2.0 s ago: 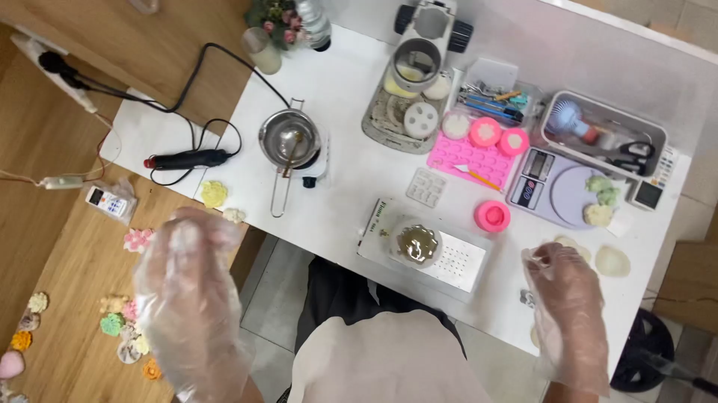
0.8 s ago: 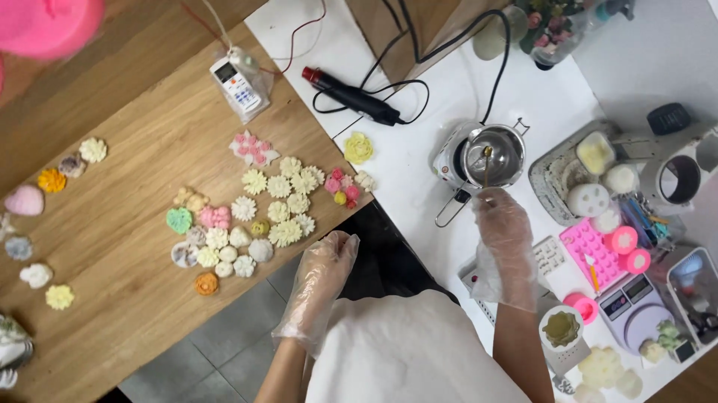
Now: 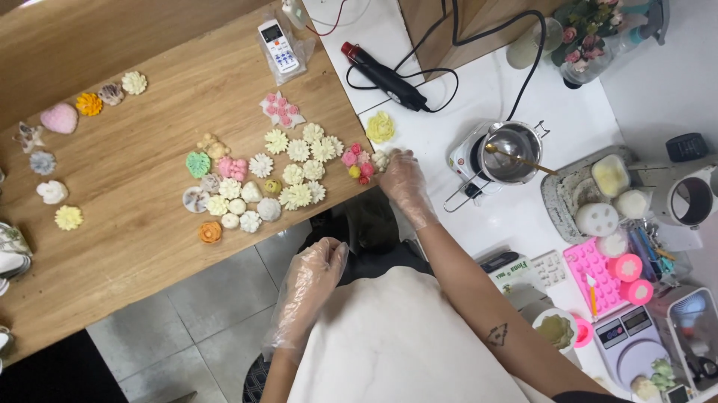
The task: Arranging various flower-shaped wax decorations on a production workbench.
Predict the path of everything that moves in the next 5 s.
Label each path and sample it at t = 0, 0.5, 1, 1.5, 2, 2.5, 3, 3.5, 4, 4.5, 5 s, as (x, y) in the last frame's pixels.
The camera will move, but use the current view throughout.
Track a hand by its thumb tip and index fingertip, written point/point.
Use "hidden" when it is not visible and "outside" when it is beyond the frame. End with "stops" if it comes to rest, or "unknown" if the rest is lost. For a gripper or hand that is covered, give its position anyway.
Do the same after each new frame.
small white wax piece: (380, 160) (387, 157) (431, 149) (502, 170) (484, 160) stops
off-white wax heart: (251, 193) (251, 193) (251, 193) (251, 193) (251, 193) (255, 189) (258, 186) (257, 192) (255, 190) (253, 187) (471, 157)
left hand: (342, 246)/(340, 249) (305, 208)/(304, 209) (313, 199)/(311, 198) (327, 234)/(319, 233) (288, 245)/(288, 250) (263, 238)/(273, 243) (277, 225)/(288, 229) (277, 230)/(287, 240) (278, 227)/(287, 233) (287, 226)/(296, 230) (315, 220)/(319, 226)
right hand: (373, 175)/(395, 151) (387, 160)/(401, 150) (435, 160)/(442, 149) (498, 170)/(524, 187) (329, 191)/(336, 177) (246, 194)/(245, 178) (266, 189)/(267, 172) (265, 192)/(265, 178) (252, 202)/(258, 177) (241, 199)/(250, 181) (461, 156)/(473, 143)

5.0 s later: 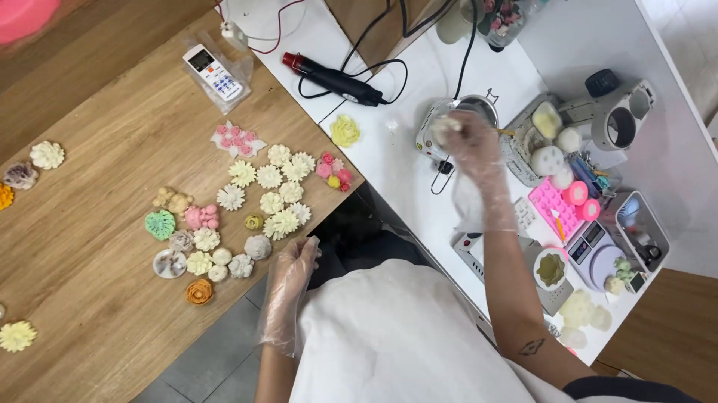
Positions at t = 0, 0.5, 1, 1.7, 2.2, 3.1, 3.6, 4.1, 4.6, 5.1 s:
off-white wax heart: (444, 130) (459, 146) stops
cream wax blossom: (206, 238) (206, 238) (206, 238) (206, 238) (194, 244) (488, 123) (460, 130) (460, 130) (461, 132) (469, 126)
left hand: (314, 237)/(317, 242) (335, 244)/(335, 248) (286, 282)/(287, 283) (218, 318)/(224, 319) (217, 302)/(228, 305) (289, 267)/(287, 271) (308, 269)/(304, 271) (322, 271)/(316, 275) (326, 267)/(319, 270) (325, 265)/(319, 270)
right hand: (440, 131)/(445, 116) (506, 110)/(502, 109) (289, 205)/(274, 198) (187, 251)/(174, 245) (186, 249)/(177, 238) (477, 131)/(506, 122) (478, 152)/(485, 137) (485, 131)/(482, 121) (468, 139)/(477, 129) (474, 120)/(481, 124)

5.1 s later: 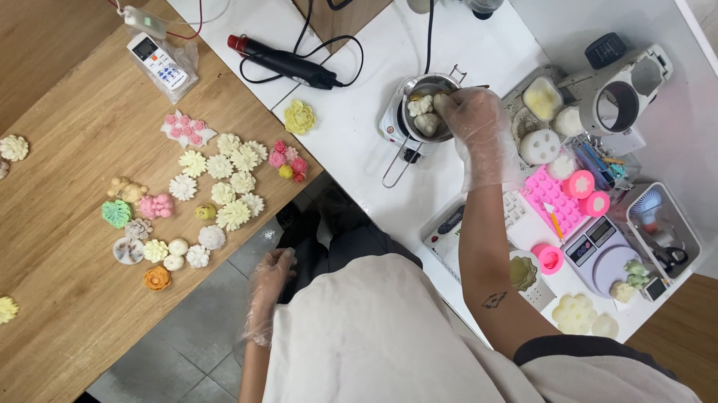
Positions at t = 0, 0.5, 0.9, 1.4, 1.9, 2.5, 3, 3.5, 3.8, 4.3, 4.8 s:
cream wax blossom: (441, 103) (440, 104) (457, 96) (479, 90) (313, 207) (294, 229) (273, 231) (248, 124) (233, 118) stops
cream wax daisy: (255, 151) (255, 151) (255, 151) (255, 151) (255, 151) (255, 151) (255, 151) (255, 151) (255, 151) (256, 144) (258, 137)
left hand: (290, 250)/(288, 254) (290, 247)/(290, 250) (289, 245)/(290, 249) (294, 247)/(294, 248) (256, 244)/(277, 195) (268, 246)/(272, 221) (244, 250)/(253, 232) (207, 281)/(222, 266) (206, 282)/(217, 267) (208, 273)/(220, 259) (213, 276)/(225, 261)
right hand: (437, 98)/(447, 102) (439, 107)/(445, 106) (463, 103)/(468, 107) (509, 103)/(491, 113) (319, 244)/(302, 232) (286, 261)/(274, 218) (260, 258)/(251, 220) (238, 148)/(232, 115) (234, 149)/(242, 130) (257, 183)/(235, 154) (241, 162)/(238, 133)

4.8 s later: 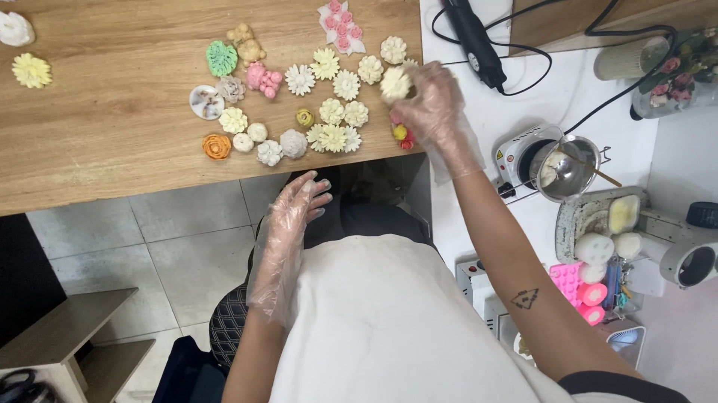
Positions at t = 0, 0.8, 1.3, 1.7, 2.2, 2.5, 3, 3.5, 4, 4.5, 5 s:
cream wax daisy: (393, 85) (382, 87) (376, 88) stops
round grey-white wax flower: (293, 143) (293, 143) (293, 143) (293, 143) (293, 143) (293, 143) (293, 143) (282, 143) (270, 126) (263, 110) (275, 120)
left hand: (309, 182)/(314, 173) (318, 195)/(318, 182) (340, 190)/(334, 182) (320, 194)/(317, 184) (277, 193)/(274, 185) (276, 175)/(265, 163) (273, 158)/(270, 128) (286, 153)/(269, 124) (275, 133)/(254, 104) (266, 119)/(246, 85) (306, 179)/(304, 176)
right hand: (388, 94)/(404, 66) (370, 100)/(349, 79) (374, 89)/(384, 52) (386, 93)/(379, 44) (377, 114)/(381, 41) (373, 106)/(385, 42) (361, 183)/(367, 148) (374, 180)/(380, 149) (371, 189)/(377, 160) (351, 168)/(366, 146) (337, 139)/(348, 133)

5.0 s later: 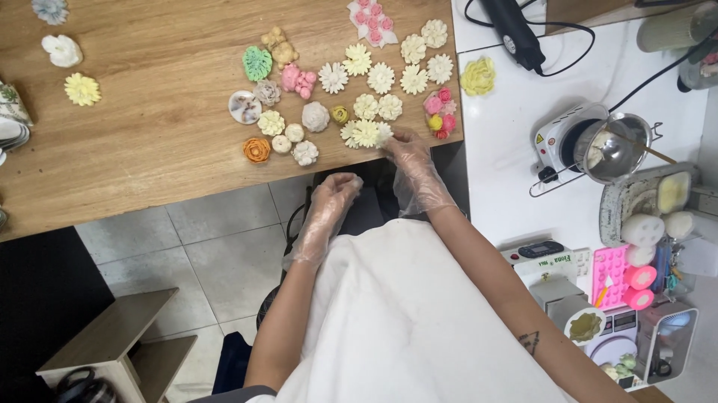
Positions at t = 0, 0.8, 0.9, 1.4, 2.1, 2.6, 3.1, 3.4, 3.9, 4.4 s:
white wax daisy: (383, 135) (441, 155) (471, 164) (644, 172) (656, 172) (660, 170) (667, 176) (654, 173) (653, 176) (627, 167)
pale yellow wax daisy: (366, 133) (362, 141) (361, 141) (369, 137) (391, 136) (407, 141) (415, 131) (418, 123) stops
left hand: (359, 181)/(354, 178) (363, 149)/(370, 153) (363, 147)/(371, 152) (371, 142)/(373, 149) (390, 148)/(389, 151) (413, 163)/(408, 167) (427, 153)/(419, 148) (439, 153)/(432, 145) (432, 166)/(428, 166) (388, 170)/(390, 171)
right hand: (383, 139)/(391, 133) (456, 165)/(458, 146) (486, 176)/(492, 157) (656, 185)/(665, 176) (671, 187)/(679, 175) (669, 183)/(678, 175) (678, 184)/(682, 181) (663, 182)/(671, 179) (665, 181)/(675, 173) (651, 175)/(663, 169)

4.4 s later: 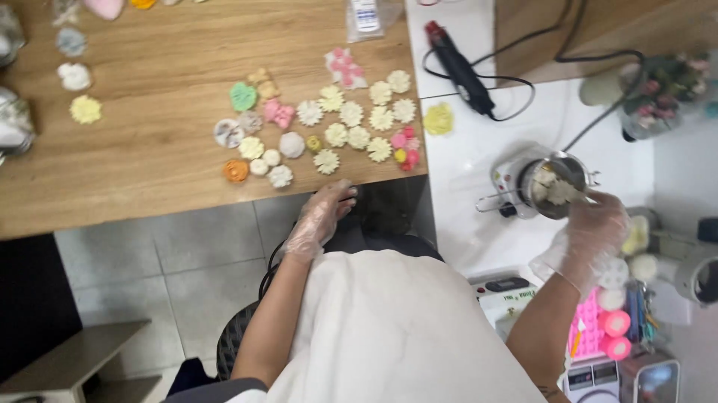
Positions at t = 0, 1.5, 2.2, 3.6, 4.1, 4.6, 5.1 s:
white wax daisy: (561, 191) hidden (492, 193) stops
small white wax flower: (280, 176) (280, 176) (296, 162) (286, 166) stops
left hand: (343, 183)/(346, 185) (239, 167)/(225, 168) (304, 182)/(292, 179) (311, 174)/(289, 138) (293, 174)/(290, 139) (298, 184)/(286, 143) (246, 180)/(199, 178)
right hand: (583, 200)/(592, 195) (530, 160)/(534, 146) (444, 167)/(450, 158) (417, 181)/(423, 169) stops

